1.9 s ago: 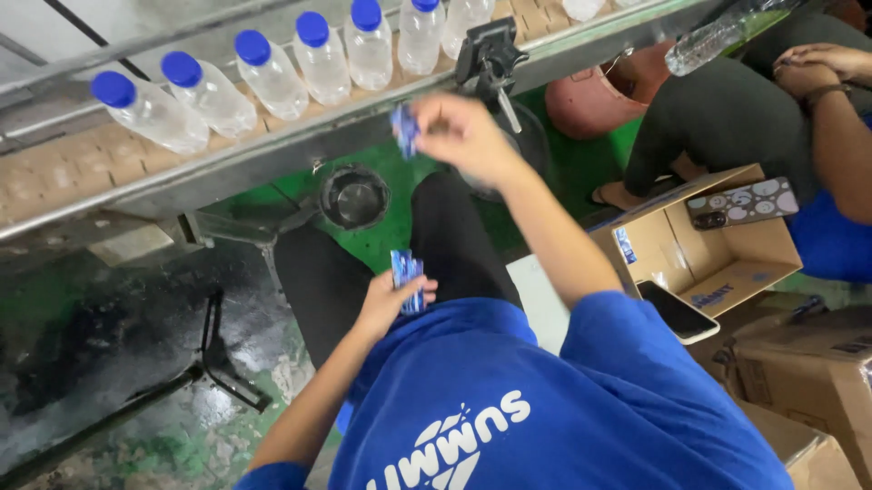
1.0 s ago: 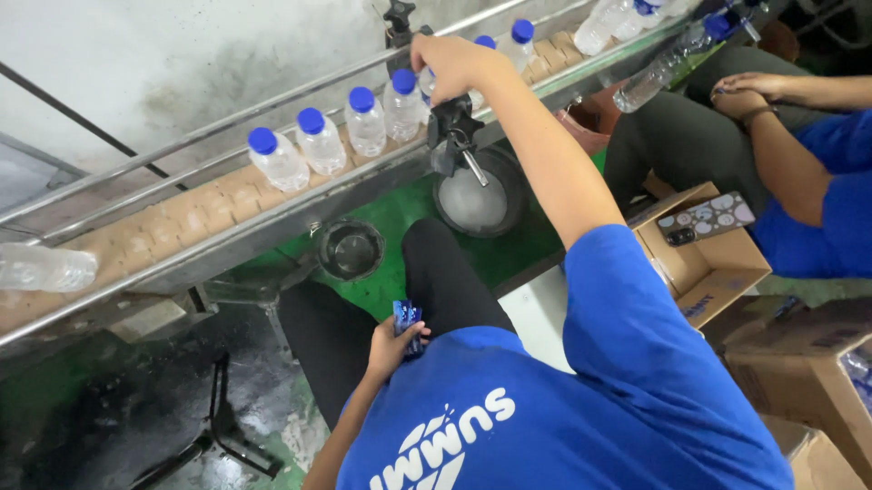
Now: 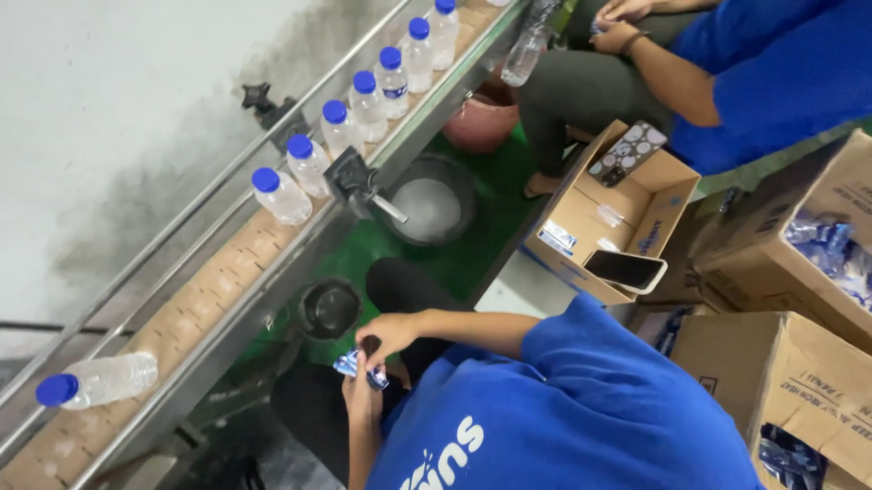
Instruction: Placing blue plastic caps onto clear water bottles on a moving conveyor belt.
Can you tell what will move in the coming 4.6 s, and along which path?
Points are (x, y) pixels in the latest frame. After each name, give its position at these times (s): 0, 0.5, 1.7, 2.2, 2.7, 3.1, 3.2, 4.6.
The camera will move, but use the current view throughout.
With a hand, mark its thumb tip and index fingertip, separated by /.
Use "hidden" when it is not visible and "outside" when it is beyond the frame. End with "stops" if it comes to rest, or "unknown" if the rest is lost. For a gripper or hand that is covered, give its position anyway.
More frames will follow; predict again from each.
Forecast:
stack of blue label sleeves: (360, 367) (374, 360) (376, 357) (371, 349) stops
blue label sleeve: hidden (312, 296) (324, 101) (279, 191) stops
blue label sleeve: hidden hidden hidden hidden hidden (257, 415) outside (63, 459)
left hand: (364, 349)/(367, 344) (373, 345)/(387, 347) (379, 346)/(381, 339) (382, 334)/(378, 333) (365, 332)/(368, 332) (350, 332)/(379, 337) (354, 331)/(380, 337) (378, 343)/(375, 334)
right hand: (368, 366)/(361, 350) (344, 288)/(338, 277) (372, 92)/(356, 57) (348, 327)/(345, 323) (375, 341)/(367, 336) (322, 333)/(320, 327) (261, 342)/(256, 330) (234, 270)/(179, 252)

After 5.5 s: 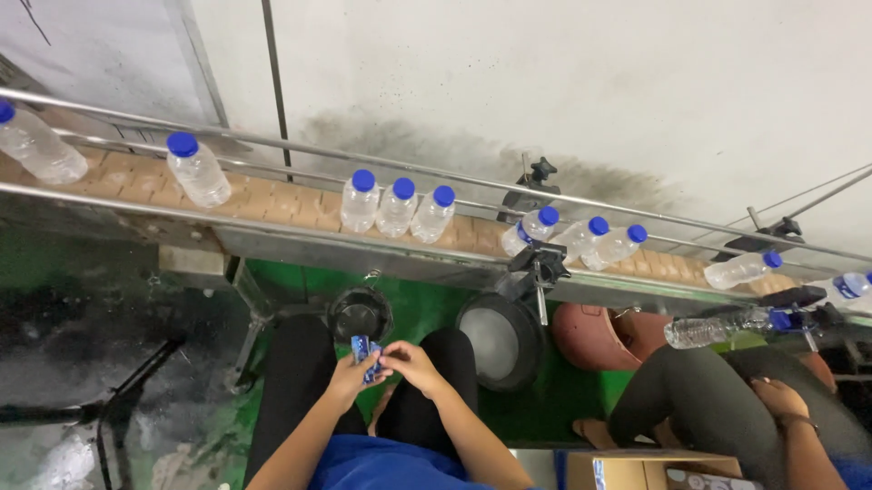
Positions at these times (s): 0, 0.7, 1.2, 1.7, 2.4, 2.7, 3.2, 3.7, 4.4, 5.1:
stack of blue label sleeves: (367, 357) (377, 355) (377, 356) (376, 358) (358, 357) (363, 355) (368, 357) (369, 360) (380, 373) (375, 361)
blue label sleeve: hidden (402, 337) (330, 188) (365, 217) (799, 281) stops
left hand: (379, 351)/(382, 353) (391, 356)/(385, 373) (388, 359)/(385, 369) (387, 363)/(384, 373) (366, 352)/(374, 350) (368, 347)/(375, 345) (372, 352)/(376, 347) (368, 347)/(379, 348) (398, 368)/(399, 371) (388, 363)/(384, 362)
right hand: (379, 361)/(382, 356) (409, 324)/(412, 325) (332, 196)/(340, 183) (375, 229)/(370, 192) (388, 361)/(387, 353) (376, 352)/(374, 352) (379, 358)/(380, 351) (377, 364)/(381, 357) (380, 362)/(377, 357) (374, 362)/(375, 351)

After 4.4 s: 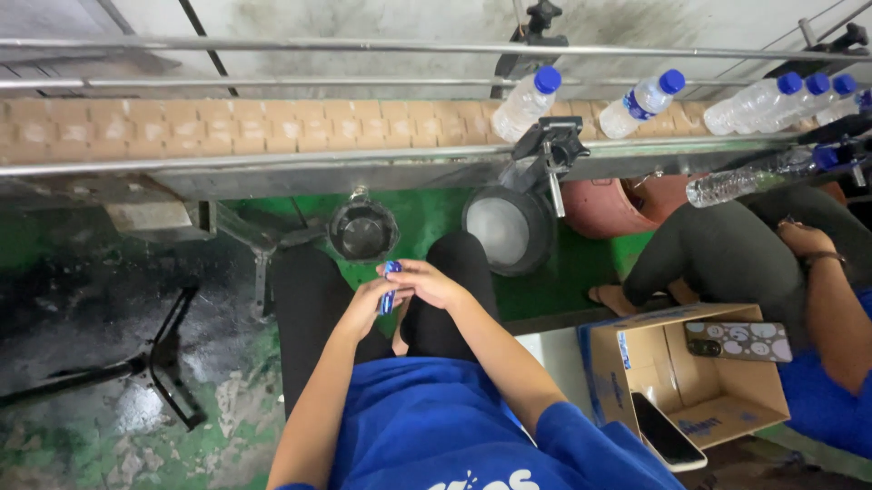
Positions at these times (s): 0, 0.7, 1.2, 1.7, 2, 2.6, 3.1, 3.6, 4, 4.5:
stack of blue label sleeves: (388, 287) (382, 274) (382, 274) (380, 270) (379, 279) (380, 270) (377, 271) (381, 272) (384, 278) (382, 283)
left hand: (406, 278)/(408, 280) (395, 273)/(392, 273) (390, 275)/(390, 278) (383, 275)/(391, 277) (385, 269)/(387, 265) (383, 265)/(389, 268) (391, 272)/(394, 272) (386, 268)/(387, 270) (395, 272)/(394, 283) (395, 278)/(392, 294)
right hand: (386, 277)/(381, 272) (380, 277)/(379, 266) (382, 274)/(381, 263) (385, 274)/(378, 266) (387, 270)/(383, 260) (390, 254)/(388, 258) (397, 245)/(394, 249) (390, 245)/(388, 252) (397, 244)/(396, 245) (390, 249)/(390, 248)

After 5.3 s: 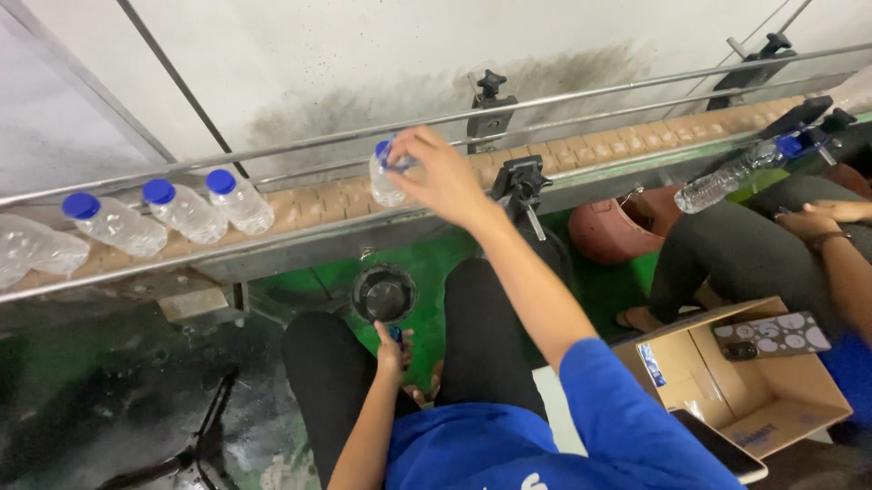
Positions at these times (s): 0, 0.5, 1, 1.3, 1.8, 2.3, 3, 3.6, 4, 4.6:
blue label sleeve: (398, 159) (425, 167) (496, 160) (496, 160) (496, 160) (496, 160) (496, 160) hidden hidden hidden
blue label sleeve: hidden hidden hidden hidden hidden (410, 319) (390, 143) (439, 164) (483, 167) (483, 167)
clear water bottle with blue cap: hidden hidden hidden (164, 230) (164, 230) (164, 230) (164, 230) (164, 230) (164, 230) (456, 171)
left hand: (375, 320)/(413, 331) (386, 313)/(419, 330) (411, 326)/(414, 329) (402, 327)/(397, 322) (403, 314)/(398, 320) (405, 318)/(404, 324) (404, 311)/(417, 326) (414, 328)/(418, 329) stops
right hand: (389, 177)/(393, 164) (433, 180)/(426, 142) (426, 217)/(423, 209) (410, 324)/(408, 322) (407, 312)/(405, 316) (410, 311)/(411, 308) (388, 156)/(404, 160) (437, 178)/(429, 141) (421, 251)/(419, 248) (432, 179)/(479, 141)

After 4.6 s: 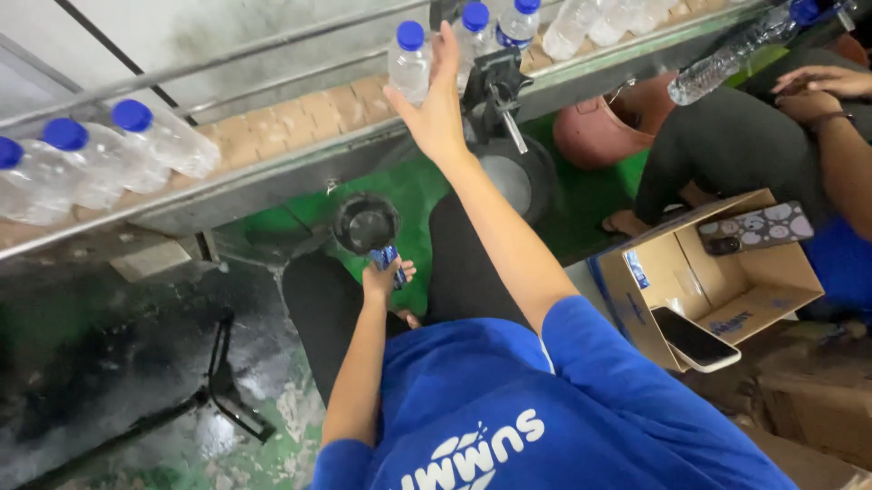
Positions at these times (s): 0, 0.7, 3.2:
right hand: (387, 82)/(439, 24) (374, 106)/(432, 40) (435, 54)/(459, 28)

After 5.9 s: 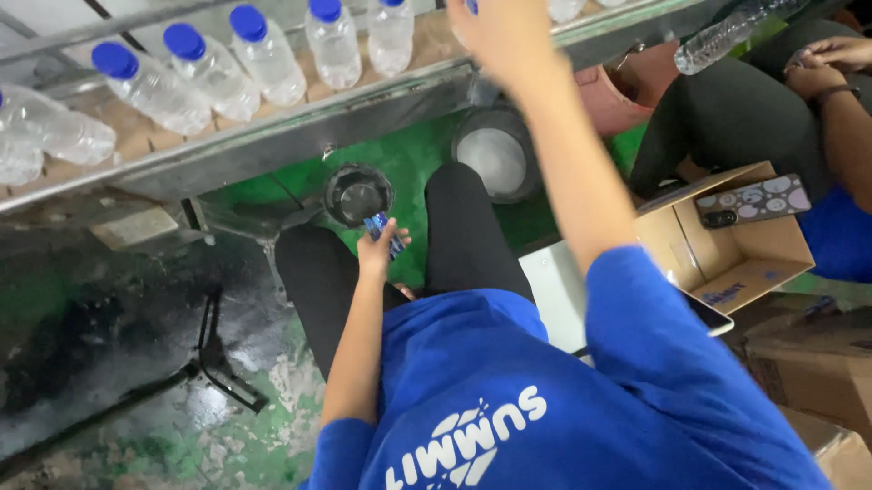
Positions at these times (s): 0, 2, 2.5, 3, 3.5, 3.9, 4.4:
left hand: (392, 218)/(394, 227) (388, 217)/(397, 234) (392, 224)/(397, 234) (390, 244)/(393, 239) (399, 233)/(401, 226) (375, 221)/(376, 222) (393, 213)/(401, 224)

